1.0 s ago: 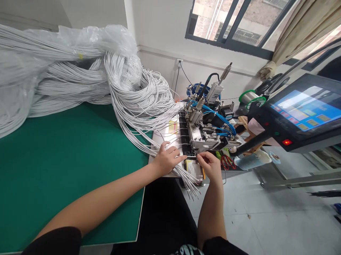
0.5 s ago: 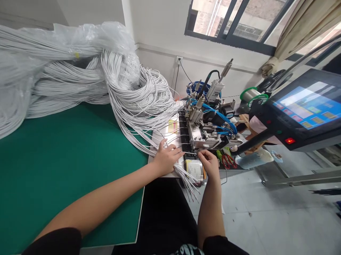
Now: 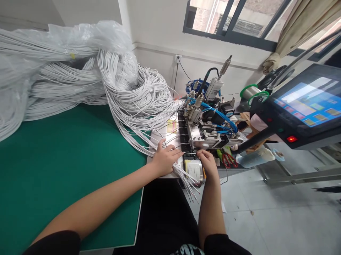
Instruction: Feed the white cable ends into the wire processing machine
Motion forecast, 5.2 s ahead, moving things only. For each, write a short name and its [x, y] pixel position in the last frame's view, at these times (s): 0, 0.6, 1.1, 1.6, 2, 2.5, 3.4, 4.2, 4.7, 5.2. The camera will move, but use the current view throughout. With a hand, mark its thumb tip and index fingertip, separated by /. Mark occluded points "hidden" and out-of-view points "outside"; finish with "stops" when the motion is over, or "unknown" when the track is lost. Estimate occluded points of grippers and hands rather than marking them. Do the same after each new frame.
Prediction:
white cable: hidden hidden hidden [181, 166] [183, 159] [189, 154] [190, 154] [188, 153] [184, 148] hidden
left hand: [173, 161]/[184, 154] [174, 160]/[184, 154] [173, 160]/[183, 153] [175, 158]/[183, 151] [173, 159]/[185, 153] [177, 155]/[181, 156] [173, 157]/[185, 154] stops
right hand: [198, 153]/[200, 158] [197, 153]/[199, 159] [204, 157]/[202, 163] [183, 166]/[182, 167] [187, 159]/[185, 163] [200, 153]/[198, 155] [198, 153]/[199, 159] [198, 154]/[199, 159] [205, 167]/[204, 170] [196, 170]/[196, 173]

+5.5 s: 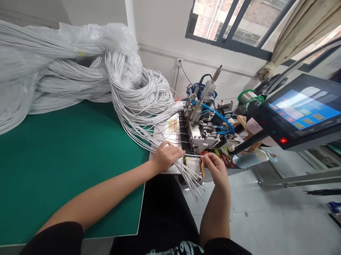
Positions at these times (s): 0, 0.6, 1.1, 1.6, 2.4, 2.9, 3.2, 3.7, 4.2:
white cable: [193, 156] [193, 158] [192, 152] [190, 152] [187, 152] hidden hidden hidden hidden
white cable: hidden hidden hidden hidden hidden [191, 174] [196, 162] [193, 159] [194, 156]
left hand: [179, 154]/[184, 152] [179, 155]/[184, 157] [175, 154]/[186, 152] [175, 155]/[184, 151] [173, 156]/[181, 151] [175, 155]/[182, 151] [182, 160]/[189, 156] [183, 160]/[182, 159] [179, 158]/[186, 156]
right hand: [204, 157]/[203, 159] [203, 156]/[203, 159] [199, 152]/[199, 156] [197, 151]/[199, 156] [202, 172]/[201, 175] [198, 178]/[199, 182] [207, 165]/[206, 168] [205, 159]/[203, 162] [205, 154]/[202, 160]

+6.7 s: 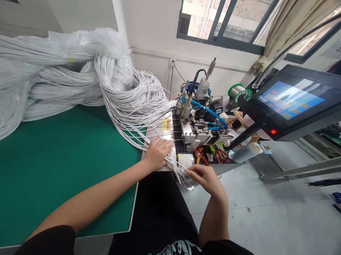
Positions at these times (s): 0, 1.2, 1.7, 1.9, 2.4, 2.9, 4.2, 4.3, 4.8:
white cable: [182, 166] [184, 149] [182, 149] [181, 148] [179, 149] hidden hidden hidden hidden
white cable: hidden hidden hidden hidden hidden [183, 171] [183, 149] stops
right hand: [188, 171]/[188, 175] [192, 148]/[192, 152] [191, 148]/[193, 153] [191, 148]/[192, 154] [194, 172]/[194, 176] [191, 177]/[192, 181] [191, 148]/[192, 153] stops

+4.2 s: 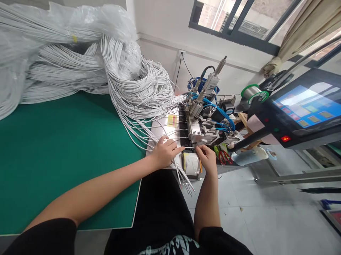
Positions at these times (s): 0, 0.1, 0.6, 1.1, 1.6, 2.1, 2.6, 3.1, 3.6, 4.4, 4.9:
bunch of white cables: [177, 164] [177, 164] [177, 162] [176, 163] [177, 164] [177, 169] [176, 170] [176, 169] [176, 167] [176, 165] [176, 164]
white cable: hidden hidden hidden hidden hidden [193, 156] [193, 156] [192, 156] [189, 155] [189, 148] [188, 148]
left hand: [173, 151]/[183, 148] [172, 152]/[182, 147] [170, 153]/[181, 148] [172, 152]/[179, 148] [177, 151]/[182, 148] [178, 155]/[186, 151] [179, 157]/[183, 156] [178, 154]/[175, 157] [172, 153]/[175, 156] [171, 151]/[181, 148] [170, 151]/[180, 148]
right hand: [197, 148]/[197, 153] [197, 147]/[198, 153] [196, 148]/[197, 153] [204, 152]/[202, 158] [196, 163]/[193, 161] [201, 159]/[200, 156] [206, 156]/[201, 154] [205, 156]/[200, 153] [202, 155]/[197, 153] [197, 147]/[197, 151] [196, 147]/[197, 152]

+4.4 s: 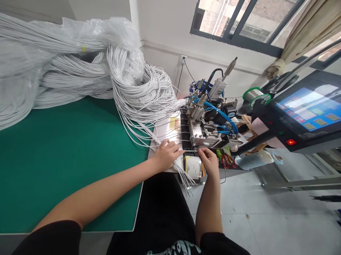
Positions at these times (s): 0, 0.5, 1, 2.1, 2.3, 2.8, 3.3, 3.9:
bunch of white cables: [178, 168] [178, 167] [177, 167] [178, 168] [178, 171] [177, 177] [179, 173] [179, 172]
white cable: hidden hidden hidden [188, 176] [190, 170] [194, 159] [193, 156] [193, 156]
left hand: [173, 155]/[183, 151] [172, 154]/[182, 151] [173, 154]/[181, 151] [175, 151]/[182, 149] [177, 156]/[185, 155] [180, 162]/[189, 162] [178, 157]/[187, 157] [178, 156]/[186, 157]
right hand: [199, 150]/[199, 154] [197, 150]/[199, 155] [202, 153]/[202, 158] [196, 184]/[196, 189] [200, 178]/[200, 182] [205, 156]/[203, 160] [202, 153]/[199, 155] [202, 155]/[200, 155]

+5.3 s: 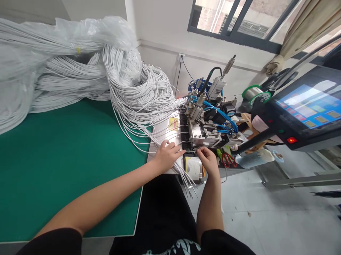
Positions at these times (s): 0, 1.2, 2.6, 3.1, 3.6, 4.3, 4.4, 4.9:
bunch of white cables: [178, 168] [177, 168] [186, 167] [185, 167] [186, 168] [183, 168] stops
left hand: [175, 154]/[184, 151] [175, 152]/[180, 151] [186, 154]/[185, 155] [181, 154]/[189, 151] [180, 153]/[194, 151] [178, 155]/[186, 152] [178, 155]/[186, 151] [179, 154]/[184, 146]
right hand: [197, 150]/[198, 154] [204, 180]/[202, 184] [204, 154]/[199, 153] [199, 150]/[198, 154] [198, 150]/[199, 156] [208, 177]/[206, 184] [207, 188]/[205, 192] [204, 194]/[202, 194]

